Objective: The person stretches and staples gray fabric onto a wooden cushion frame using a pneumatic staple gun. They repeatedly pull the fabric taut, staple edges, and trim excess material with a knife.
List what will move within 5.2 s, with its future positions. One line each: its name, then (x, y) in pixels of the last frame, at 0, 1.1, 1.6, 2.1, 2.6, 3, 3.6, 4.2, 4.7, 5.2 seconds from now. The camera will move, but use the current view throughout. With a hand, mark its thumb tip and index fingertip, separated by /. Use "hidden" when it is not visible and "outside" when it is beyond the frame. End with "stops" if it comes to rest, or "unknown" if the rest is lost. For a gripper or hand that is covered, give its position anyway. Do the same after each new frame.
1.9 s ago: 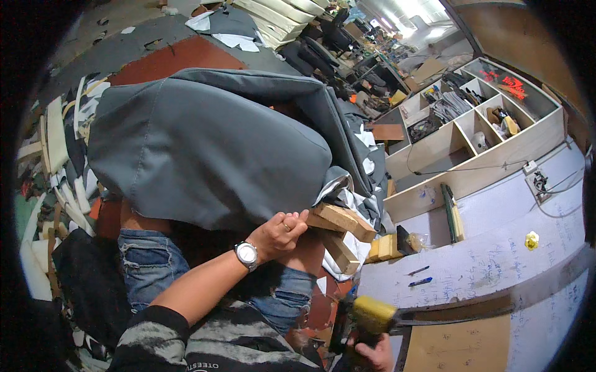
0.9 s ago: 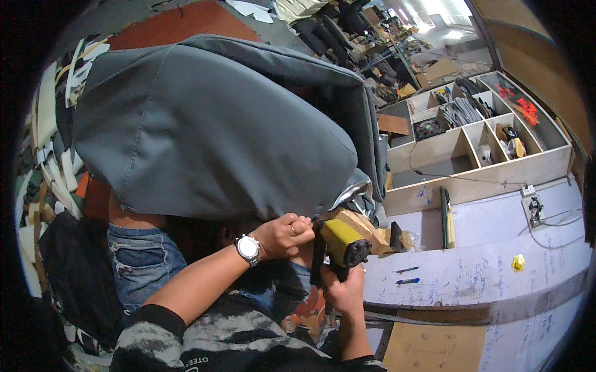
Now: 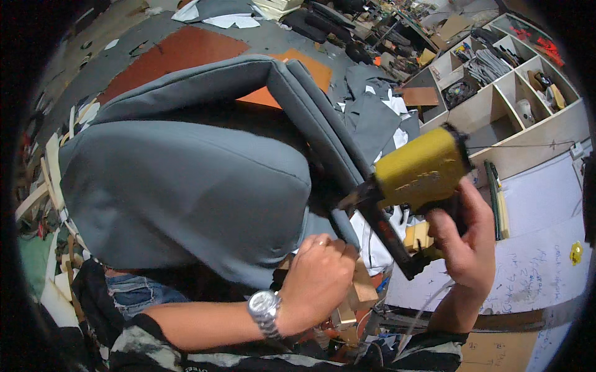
wooden seat frame with gray fabric cover: (210, 177) (213, 181) (206, 182) (189, 188) (199, 169) (196, 166) (201, 146) (193, 124) (160, 84) (157, 97)
yellow and black pneumatic staple gun: (414, 186) (345, 211) (344, 211) (427, 220) hidden hidden hidden hidden hidden hidden
left hand: (345, 273)/(346, 261) (362, 330)/(363, 293) (357, 326)/(362, 290) (138, 214)/(135, 181) (69, 168)/(72, 169) (74, 166)/(77, 162) (62, 156)/(72, 175) (90, 228)/(72, 202) (119, 132)/(72, 132) (85, 189)/(84, 162)
right hand: (430, 215)/(432, 182) (348, 238)/(361, 200) (353, 234)/(361, 199) (409, 245)/(419, 225) (339, 267)/(344, 263) (329, 237)/(330, 219) (317, 221)/(331, 210) (449, 109)/(435, 112) (111, 117)/(91, 107) (88, 157)/(84, 147)

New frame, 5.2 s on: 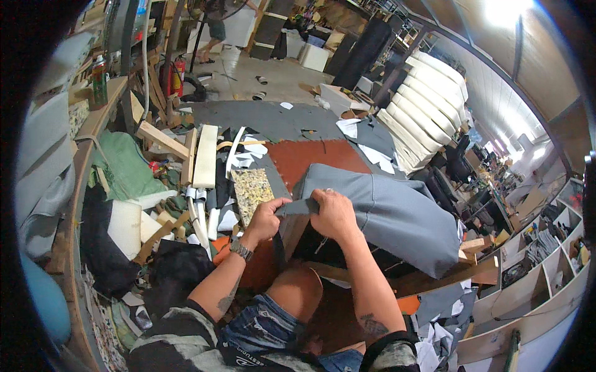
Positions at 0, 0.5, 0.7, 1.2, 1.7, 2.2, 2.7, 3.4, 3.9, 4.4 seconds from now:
wooden seat frame with gray fabric cover: (382, 223) (378, 245) (379, 245) (381, 244) (375, 248) (370, 244) (369, 243) (372, 249) (373, 252) (368, 251)
left hand: (277, 218)/(293, 204) (273, 247)/(280, 240) (279, 245)/(282, 239) (285, 250)/(285, 242) (281, 264)/(276, 254) (273, 254)/(281, 236) (277, 253)/(277, 247) (278, 265)/(272, 260) (272, 274)/(263, 265) (260, 275)/(254, 270)
right hand: (315, 212)/(315, 203) (299, 247)/(306, 241) (302, 245)/(308, 239) (292, 243)/(304, 239) (301, 263)/(300, 254) (294, 251)/(289, 237) (288, 256)/(292, 244) (287, 278)/(293, 268) (279, 281)/(287, 273) (279, 282)/(281, 277)

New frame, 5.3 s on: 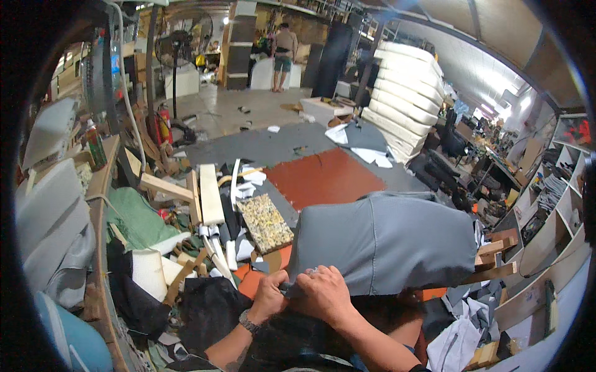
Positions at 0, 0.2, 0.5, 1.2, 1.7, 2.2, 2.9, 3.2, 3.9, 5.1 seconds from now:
wooden seat frame with gray fabric cover: (386, 246) (382, 243) (383, 227) (389, 208) hidden hidden (377, 213) (380, 208) (381, 210) (419, 255)
yellow and black pneumatic staple gun: hidden hidden hidden hidden outside outside (367, 262) (319, 243) (402, 262) hidden
left hand: (292, 290)/(282, 286) (285, 289)/(283, 282) (291, 276)/(289, 255) (298, 216)/(303, 190) unknown
right hand: (300, 292)/(303, 283) (302, 290)/(300, 278) (305, 260)/(301, 250) (339, 246)/(334, 235) outside outside (366, 269)/(370, 246) (326, 256)/(326, 225) (394, 272)/(403, 254) (502, 258)/(508, 254)

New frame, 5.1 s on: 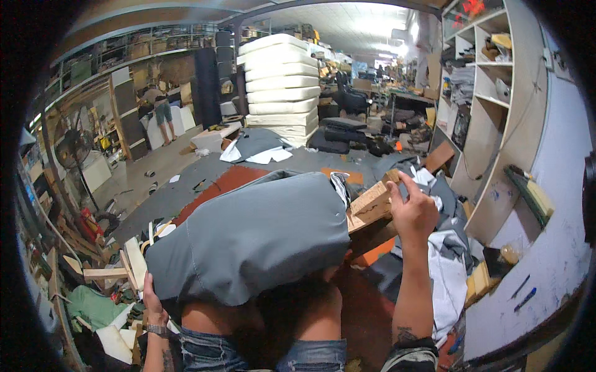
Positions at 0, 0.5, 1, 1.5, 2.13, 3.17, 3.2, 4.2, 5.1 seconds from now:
wooden seat frame with gray fabric cover: (261, 237) (255, 232) (239, 229) (245, 245) (234, 246) (232, 249) (232, 248) (240, 242) (242, 252)
left hand: (148, 274)/(152, 265) (155, 253)/(156, 249) (161, 258)/(159, 255) (245, 306)/(235, 265) (214, 298)/(219, 277) (231, 301)/(235, 288) (231, 300)/(234, 286) (228, 287)/(225, 280) (231, 306)/(233, 296)
right hand: (390, 182)/(400, 173) (398, 207)/(409, 198) (384, 186)/(397, 171) outside/(128, 354) (235, 254)/(238, 242) (260, 278)/(249, 263) (259, 277)/(249, 263) (254, 280)/(245, 267) (268, 304)/(257, 295)

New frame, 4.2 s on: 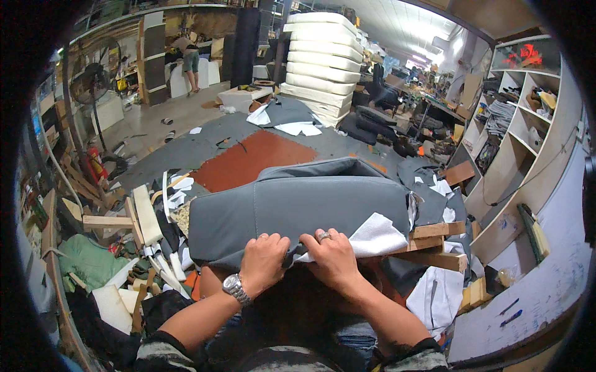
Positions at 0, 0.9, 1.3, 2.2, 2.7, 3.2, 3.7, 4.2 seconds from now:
wooden seat frame with gray fabric cover: (305, 214) (313, 226) (313, 233) (309, 226) (308, 221) (317, 221) (308, 224) (289, 228)
left hand: (280, 259)/(282, 252) (284, 280)/(292, 270) (287, 299)/(294, 290) (303, 282)/(302, 284) (303, 276)/(303, 278) (295, 273)/(295, 276) (304, 274)/(303, 276) (318, 275)/(319, 273)
right hand: (312, 255)/(308, 241) (330, 281)/(321, 272) (331, 294)/(319, 283) (322, 287)/(316, 278) outside (362, 363)/(370, 362) (362, 364)/(369, 354) (394, 301)/(395, 292)

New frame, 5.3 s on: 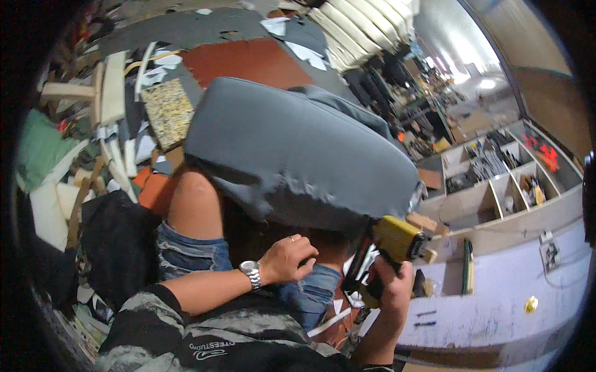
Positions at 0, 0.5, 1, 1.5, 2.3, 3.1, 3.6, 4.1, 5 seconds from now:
wooden seat frame with gray fabric cover: (303, 156) (324, 176) (317, 173) (303, 161) (300, 152) (313, 162) (335, 141) (329, 134) (353, 132)
yellow and black pneumatic staple gun: (389, 251) (409, 274) (401, 245) (366, 235) (281, 192) (368, 279) hidden hidden hidden
left hand: (314, 261)/(314, 248) (345, 240)/(337, 257) (331, 247)/(321, 268) (271, 218)/(277, 218) (272, 230)/(267, 216) (233, 180)/(234, 166) (269, 105)/(271, 76) (245, 75)/(239, 50) (186, 88)/(203, 83)
right hand: (375, 257)/(374, 252) (404, 275)/(401, 273) (393, 241)/(388, 247) (354, 237)/(352, 241) (265, 210)/(270, 207) (352, 293)/(353, 280) (307, 299)/(304, 301) (412, 229)/(418, 226) (415, 177)/(418, 184)

